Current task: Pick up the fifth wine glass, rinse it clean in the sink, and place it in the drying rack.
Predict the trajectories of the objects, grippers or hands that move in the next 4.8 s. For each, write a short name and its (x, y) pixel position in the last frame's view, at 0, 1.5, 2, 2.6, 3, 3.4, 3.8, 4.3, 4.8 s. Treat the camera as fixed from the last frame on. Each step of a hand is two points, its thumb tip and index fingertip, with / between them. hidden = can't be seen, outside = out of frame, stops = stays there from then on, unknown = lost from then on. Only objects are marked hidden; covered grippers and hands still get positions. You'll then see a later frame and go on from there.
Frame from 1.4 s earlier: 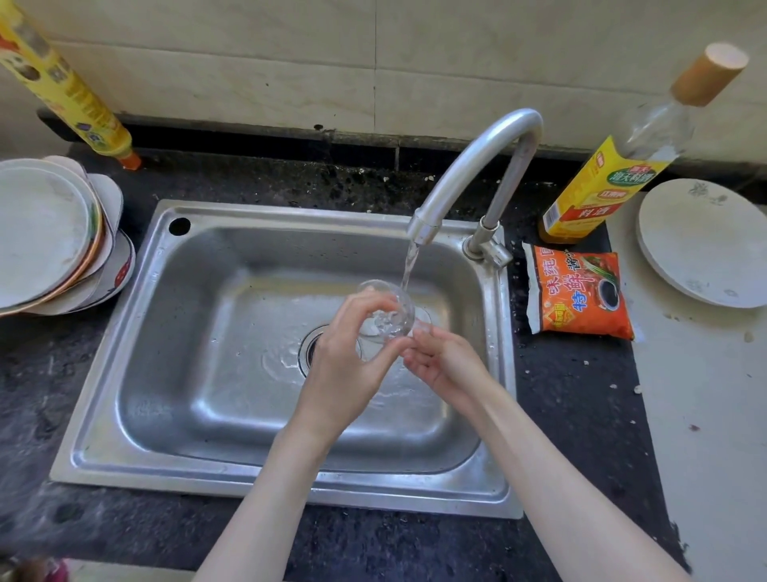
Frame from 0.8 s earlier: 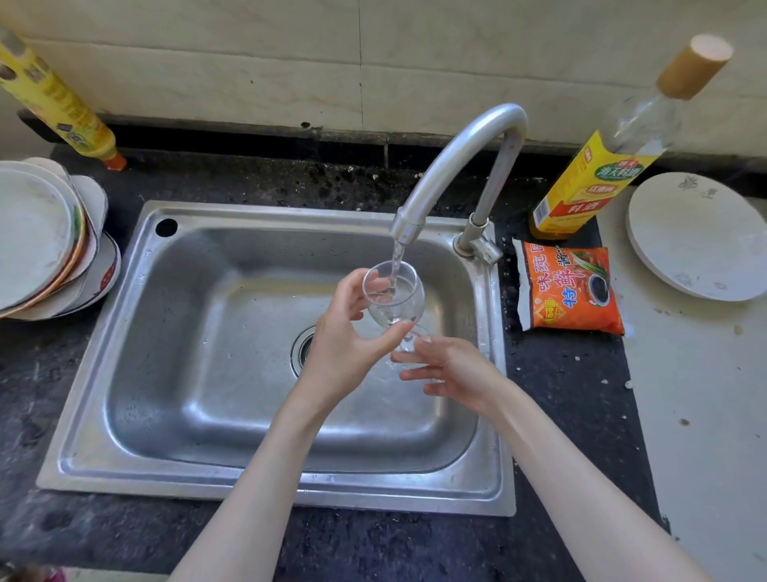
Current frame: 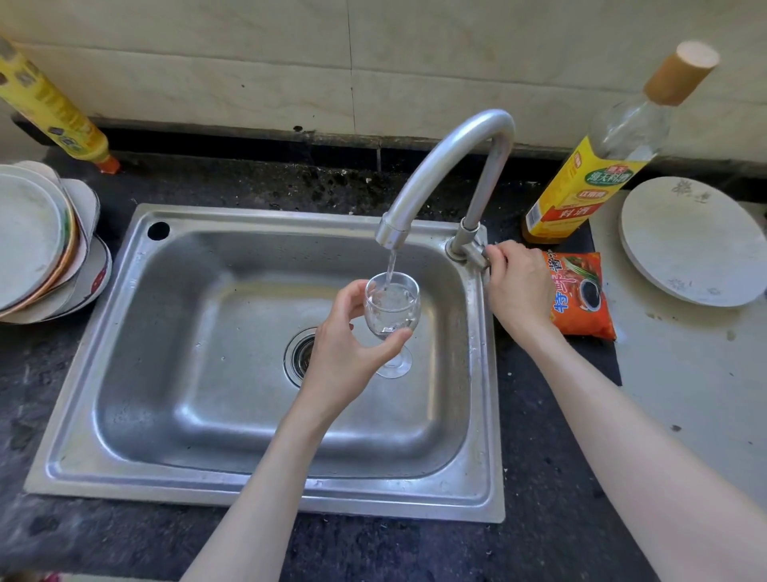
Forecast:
clear stemmed wine glass: (392, 318) (410, 350) outside hidden hidden hidden hidden hidden hidden
left hand: (413, 335)/(386, 288) (381, 428)/(345, 319) outside/(553, 481) unknown
right hand: (496, 242)/(493, 256) (417, 327)/(417, 329) outside unknown

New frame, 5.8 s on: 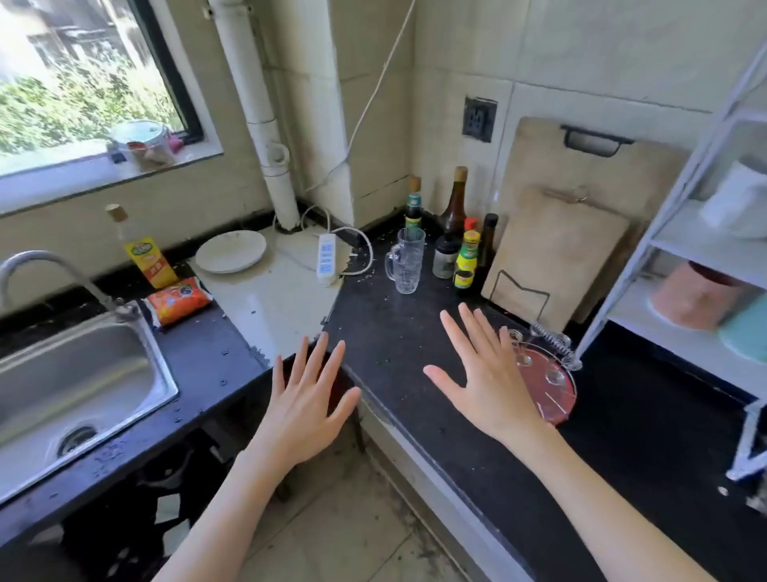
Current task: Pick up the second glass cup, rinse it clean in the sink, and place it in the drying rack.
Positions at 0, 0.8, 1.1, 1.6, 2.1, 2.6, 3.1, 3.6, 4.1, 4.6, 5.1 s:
square-patterned glass mug: (405, 270) (405, 262) (406, 269) (325, 274) (142, 340) (43, 384) (58, 368) (64, 362) (66, 361) (68, 367) (77, 361)
metal faucet handle: (129, 312) (129, 312) (129, 312) (129, 312) (129, 312) (129, 312) (123, 308) (128, 307) (120, 306) (108, 303) (97, 302)
left hand: (358, 387)/(342, 333) (322, 277)/(313, 268) (319, 262)/(311, 257) (288, 278)/(283, 268) (100, 323)/(98, 343) outside (3, 362)/(4, 374) (10, 359)/(4, 366) (11, 358)/(8, 365) (14, 368)/(12, 373) (25, 370)/(28, 368)
right hand: (428, 364)/(442, 309) (394, 257)/(414, 233) (395, 265)/(411, 244) (316, 265)/(317, 240) (124, 331)/(102, 298) (69, 341)/(82, 332) (116, 301)/(119, 304) (124, 294)/(129, 301) (125, 305)/(128, 309) (107, 324)/(115, 309) (62, 366)/(57, 343)

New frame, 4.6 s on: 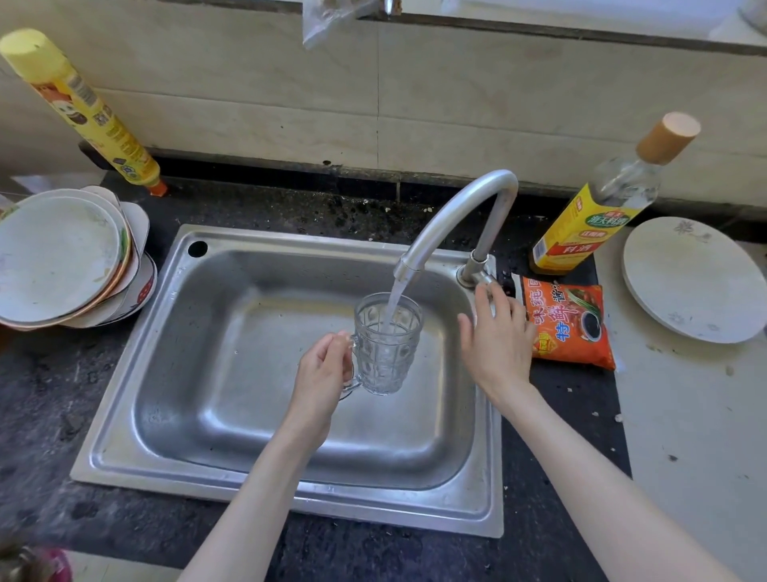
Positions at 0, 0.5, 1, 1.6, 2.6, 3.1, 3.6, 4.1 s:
square-patterned glass mug: (386, 343) (395, 336) (400, 351) (409, 338) (402, 330) (392, 343) (383, 352) (380, 351)
left hand: (343, 334)/(343, 360) (351, 339)/(359, 352) (420, 357)/(436, 362) (399, 356)/(417, 361) (406, 358)/(425, 349) (398, 375)/(428, 333) (373, 333)/(393, 336) (348, 348)/(362, 354)
right hand: (462, 314)/(480, 287) (394, 376)/(402, 322) (421, 321)/(405, 336) (438, 309)/(418, 334) (436, 309)/(403, 330) (418, 311)/(389, 339) (406, 333)/(384, 341) (363, 357)/(391, 320)

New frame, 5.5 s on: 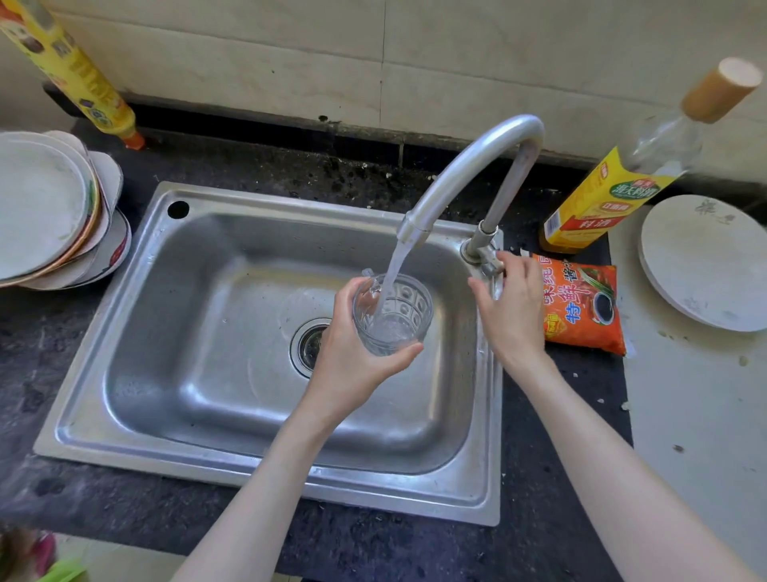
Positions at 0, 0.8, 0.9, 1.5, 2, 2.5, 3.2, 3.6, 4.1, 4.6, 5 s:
square-patterned glass mug: (391, 314) (408, 310) (401, 317) (387, 364) (393, 341) (388, 365) outside hidden hidden hidden hidden
left hand: (426, 348)/(376, 280) (444, 350)/(397, 275) (441, 357)/(387, 281) (394, 431)/(344, 333) (393, 449)/(358, 323) (309, 281)/(350, 259) outside unknown
right hand: (477, 275)/(494, 255) (506, 258)/(528, 239) (492, 291)/(504, 272) (441, 340)/(412, 350) (440, 314)/(487, 254) (367, 365)/(410, 205) outside unknown

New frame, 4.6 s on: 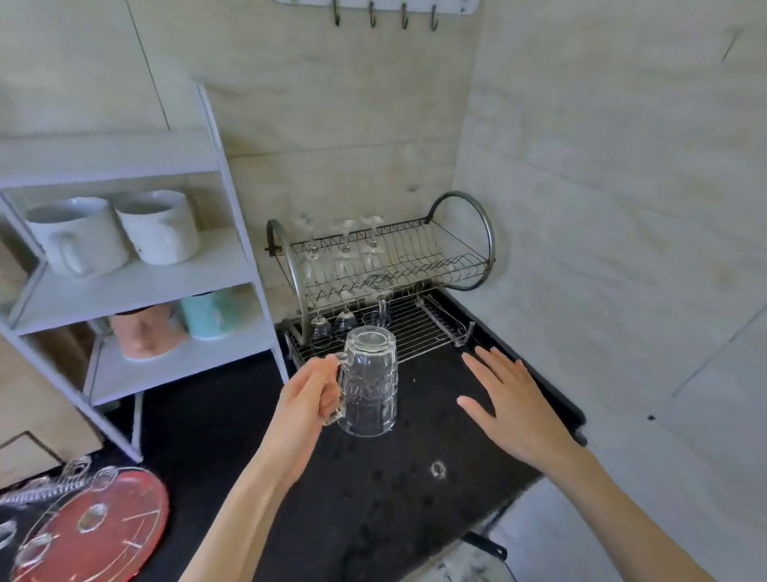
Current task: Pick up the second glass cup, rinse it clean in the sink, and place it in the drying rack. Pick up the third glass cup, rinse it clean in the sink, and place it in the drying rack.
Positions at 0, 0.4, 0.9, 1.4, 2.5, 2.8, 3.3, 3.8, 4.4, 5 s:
square-patterned glass mug: (368, 382) (370, 364) (341, 331) (337, 336) hidden hidden hidden hidden hidden hidden
left hand: (332, 359)/(329, 389) (355, 357)/(365, 374) (340, 332)/(354, 335) (345, 351)/(344, 354) unknown
right hand: (459, 390)/(463, 344) (442, 363)/(445, 330) (437, 350)/(432, 325) (426, 356)/(417, 333) outside outside outside outside outside unknown

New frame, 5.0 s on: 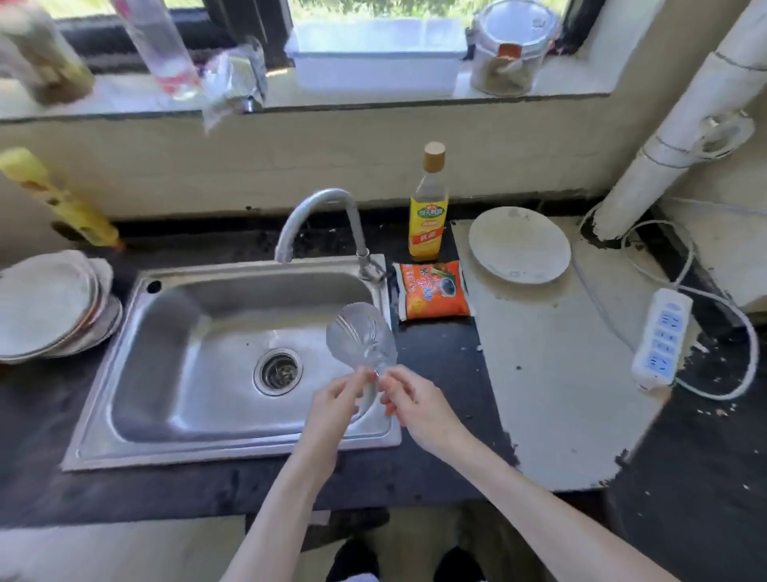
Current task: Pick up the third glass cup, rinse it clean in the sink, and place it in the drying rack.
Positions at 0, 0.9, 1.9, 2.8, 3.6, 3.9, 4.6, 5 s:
ribbed glass mug: (362, 340) (279, 324) (300, 320) (316, 322) (312, 317) (322, 321) (304, 321) (318, 321)
left hand: (368, 367)/(384, 378) (281, 333)/(291, 349) (291, 326)/(297, 341) (299, 334)/(301, 324) (311, 322)/(318, 318) (316, 340)/(327, 328) (304, 310)/(309, 316) (302, 320)/(303, 324)
right hand: (383, 377)/(372, 390) (376, 277)/(387, 268) (363, 285)/(368, 276) (332, 308)/(332, 312) (323, 293)/(322, 308) (327, 294)/(323, 316) (316, 291)/(321, 311) (330, 296)/(319, 313)

